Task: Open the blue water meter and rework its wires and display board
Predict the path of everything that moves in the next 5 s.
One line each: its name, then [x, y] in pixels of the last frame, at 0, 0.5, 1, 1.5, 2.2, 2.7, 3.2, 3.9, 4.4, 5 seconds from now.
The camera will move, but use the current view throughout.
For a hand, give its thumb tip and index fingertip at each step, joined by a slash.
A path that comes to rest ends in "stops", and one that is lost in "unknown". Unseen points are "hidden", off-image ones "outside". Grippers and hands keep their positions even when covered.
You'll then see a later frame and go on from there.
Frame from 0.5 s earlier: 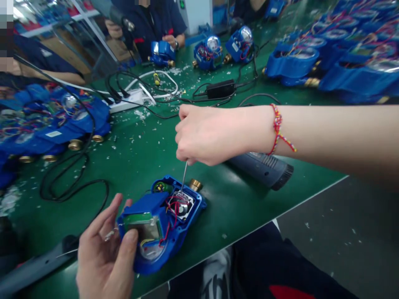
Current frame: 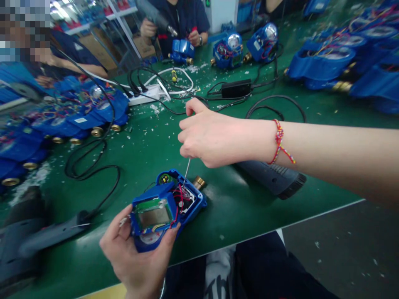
blue display housing with LCD board: [153, 212] [148, 211] [150, 205] [150, 205] [153, 208] [152, 208] [150, 210] [149, 202] stops
screwdriver with red and black handle: [190, 156] [195, 162] [200, 162] [207, 161] [232, 150] [211, 182] [208, 181] [208, 181] [208, 181] hidden
left hand: [174, 218]/[125, 204] [169, 220]/[120, 208] [170, 218]/[125, 200] [169, 218]/[131, 197] [169, 221]/[130, 200] [168, 221]/[129, 200] [164, 223]/[124, 205] [161, 218]/[128, 197] [159, 218]/[131, 202] [160, 219]/[135, 207]
right hand: [198, 150]/[204, 154] [202, 152]/[207, 158] [200, 157]/[208, 163] [200, 162]/[208, 166] [224, 158]/[232, 162] [207, 183]/[203, 184] [206, 203]/[199, 205] [194, 190]/[186, 192] [193, 219]/[197, 222] [184, 197]/[184, 207]

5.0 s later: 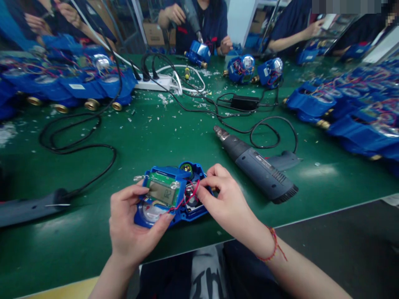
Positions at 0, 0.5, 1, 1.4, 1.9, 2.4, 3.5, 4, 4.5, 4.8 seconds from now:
blue water meter body: [180, 202] [181, 200] [177, 200] [177, 199] [177, 198] [179, 191] [178, 196] [179, 202] [182, 211] [183, 211]
blue display housing with LCD board: [163, 188] [163, 187] [159, 187] [159, 186] [160, 176] [164, 165] [164, 167] [164, 177] [164, 190] [165, 195]
left hand: [168, 207]/[146, 190] [167, 206]/[148, 191] [164, 205]/[145, 191] [164, 204]/[145, 192] [158, 192]/[134, 181] [179, 176]/[149, 143] [170, 173]/[151, 149] unknown
right hand: [197, 188]/[195, 197] [195, 186]/[194, 195] [198, 186]/[194, 194] [201, 191]/[193, 194] [183, 185]/[189, 181] [186, 173]/[190, 178] [188, 178]/[194, 182] [202, 191]/[195, 193] [206, 202]/[203, 212] [208, 203]/[205, 214]

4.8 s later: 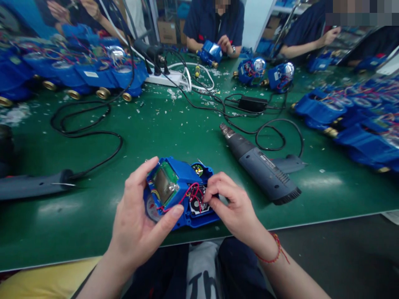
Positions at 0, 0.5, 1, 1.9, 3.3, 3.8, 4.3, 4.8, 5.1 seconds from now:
blue water meter body: [185, 199] [184, 200] [180, 195] [178, 190] [172, 189] [172, 204] [164, 204] [159, 188] [154, 185]
blue display housing with LCD board: [170, 181] [168, 180] [165, 172] [164, 165] [176, 147] [150, 170] [131, 197] [155, 202] [167, 195]
left hand: [178, 204]/[154, 160] [178, 201]/[154, 157] [173, 188]/[153, 150] [173, 175]/[152, 143] [170, 134]/[177, 137] [135, 170]/[144, 161] [125, 210]/[107, 190] [165, 220]/[126, 219] [165, 231]/[139, 217]
right hand: [210, 195]/[206, 204] [209, 194]/[207, 195] [197, 180]/[194, 188] [191, 185]/[194, 187] [187, 171]/[187, 173] [179, 163]/[181, 169] [171, 171]/[167, 176] [137, 162]/[142, 168] [145, 169]/[151, 175]

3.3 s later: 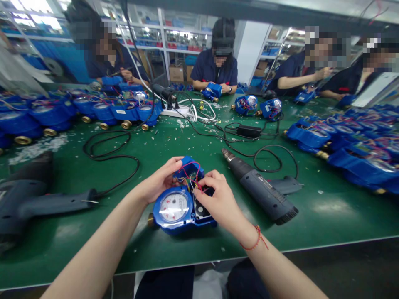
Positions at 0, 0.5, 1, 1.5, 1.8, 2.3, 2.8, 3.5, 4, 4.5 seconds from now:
blue water meter body: [184, 206] [184, 219] [177, 220] [173, 205] [170, 201] [178, 199] [180, 198] [170, 198] stops
blue display housing with LCD board: [187, 169] [165, 189] [148, 213] [167, 219] [179, 212] [155, 226] stops
left hand: [185, 160]/[188, 161] [158, 188]/[161, 181] [148, 222]/[131, 205] [178, 235]/[144, 233] [177, 246]/[158, 230] [143, 209]/[145, 199] [171, 185]/[174, 190] [169, 188]/[169, 192] [169, 189]/[170, 188] [160, 189]/[163, 194]
right hand: [195, 190]/[196, 192] [190, 183]/[192, 188] [182, 190]/[179, 194] [157, 182]/[160, 187] [163, 187]/[167, 193] [165, 177]/[173, 184] [171, 174]/[175, 182] [176, 185]/[178, 191] [177, 183]/[175, 186] [176, 186]/[171, 190]

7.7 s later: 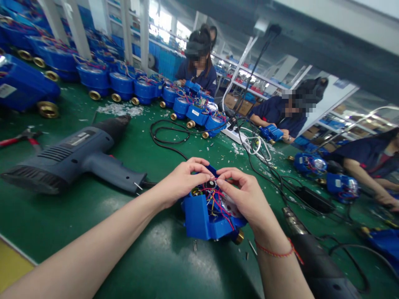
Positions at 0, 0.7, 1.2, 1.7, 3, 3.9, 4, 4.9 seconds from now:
blue water meter body: [215, 203] [213, 205] [213, 203] [213, 203] [216, 205] [225, 216] [238, 227] [257, 247]
left hand: [214, 178]/[216, 181] [206, 179]/[205, 183] [207, 177]/[205, 183] [207, 177]/[204, 183] [209, 179]/[203, 182] [221, 189]/[212, 193] [231, 199]/[221, 201] [254, 226]/[247, 230]
right hand: [217, 181]/[217, 185] [218, 182]/[220, 188] [219, 181]/[222, 189] [217, 180]/[215, 184] [218, 182]/[218, 189] [229, 193]/[228, 199] [239, 200]/[238, 207] [266, 220]/[264, 228]

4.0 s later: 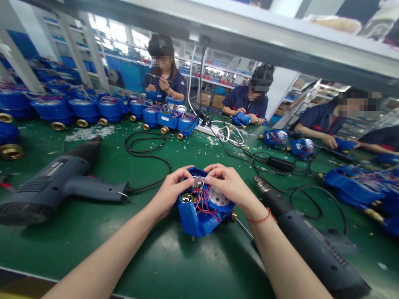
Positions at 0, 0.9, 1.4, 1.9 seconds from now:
blue water meter body: [207, 198] [221, 207] stops
left hand: [197, 179]/[191, 183] [218, 194]/[215, 198] stops
right hand: [204, 179]/[206, 184] [225, 186]/[225, 192] [218, 190]/[219, 196] [214, 189]/[216, 194]

